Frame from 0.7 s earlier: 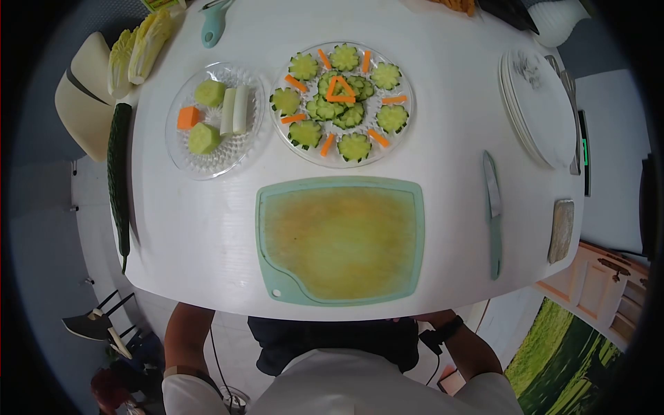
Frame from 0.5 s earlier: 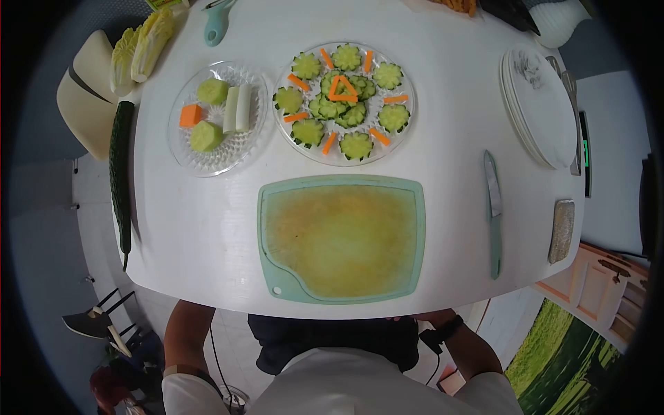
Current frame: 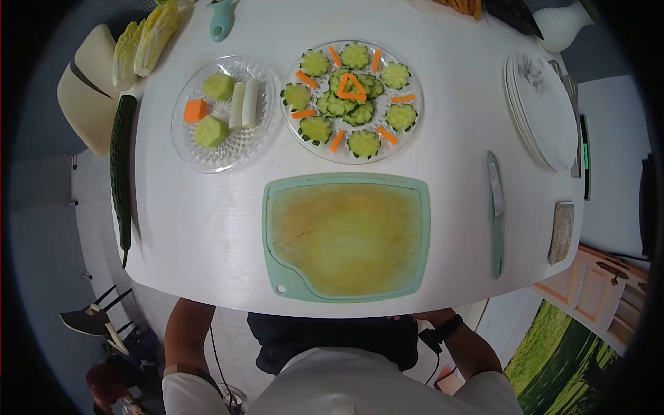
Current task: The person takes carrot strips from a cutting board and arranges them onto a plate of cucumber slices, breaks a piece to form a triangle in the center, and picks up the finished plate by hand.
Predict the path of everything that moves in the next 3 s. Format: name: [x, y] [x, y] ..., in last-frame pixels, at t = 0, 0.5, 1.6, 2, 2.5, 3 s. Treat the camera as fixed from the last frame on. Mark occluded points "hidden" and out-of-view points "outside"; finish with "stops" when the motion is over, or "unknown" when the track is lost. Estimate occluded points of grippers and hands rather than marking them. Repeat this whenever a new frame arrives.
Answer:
black rectangular handheld device: hidden hidden [379, 311] [362, 349] [351, 359] [346, 318]

